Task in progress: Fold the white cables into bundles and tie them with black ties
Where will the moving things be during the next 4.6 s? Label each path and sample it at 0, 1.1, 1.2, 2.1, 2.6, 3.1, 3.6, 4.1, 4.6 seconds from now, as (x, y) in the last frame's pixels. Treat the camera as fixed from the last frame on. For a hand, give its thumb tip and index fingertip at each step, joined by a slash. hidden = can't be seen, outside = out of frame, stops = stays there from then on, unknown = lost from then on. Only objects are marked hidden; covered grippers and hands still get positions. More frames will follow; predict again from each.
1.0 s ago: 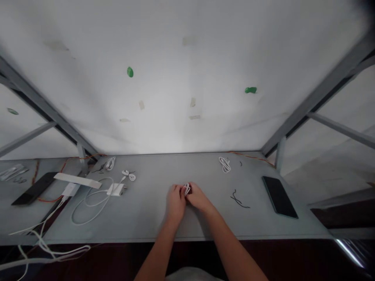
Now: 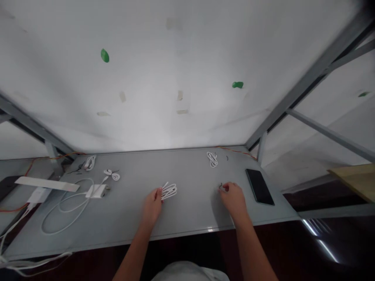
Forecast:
folded white cable: (168, 191) (177, 185) (177, 186) (182, 192) (175, 188) (175, 191) (173, 193) stops
black twist tie: (223, 187) (177, 187) (175, 187) (173, 190) (172, 192) (170, 189) (170, 190) stops
left hand: (161, 188)/(164, 197) (172, 187)/(175, 185) (172, 189)/(176, 186) unknown
right hand: (219, 189)/(221, 189) (177, 191)/(177, 193) (173, 191)/(174, 194) (188, 185)/(190, 186) (174, 196)/(174, 195) (177, 200)/(170, 201) (181, 197)/(171, 198) (175, 198)/(171, 202) (178, 194)/(169, 194)

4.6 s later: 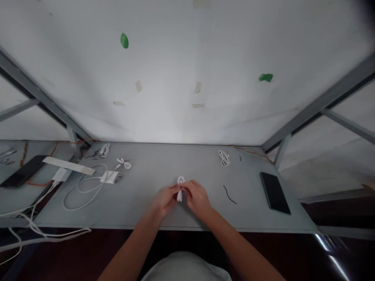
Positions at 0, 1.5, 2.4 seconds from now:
folded white cable: (180, 189) (182, 177) (182, 177)
black twist tie: (180, 187) (183, 177) (183, 177)
left hand: (183, 185)/(185, 188) (174, 181)/(176, 174) (171, 183)/(172, 172)
right hand: (187, 190)/(178, 188) (194, 178)/(190, 174) (190, 183)/(189, 172)

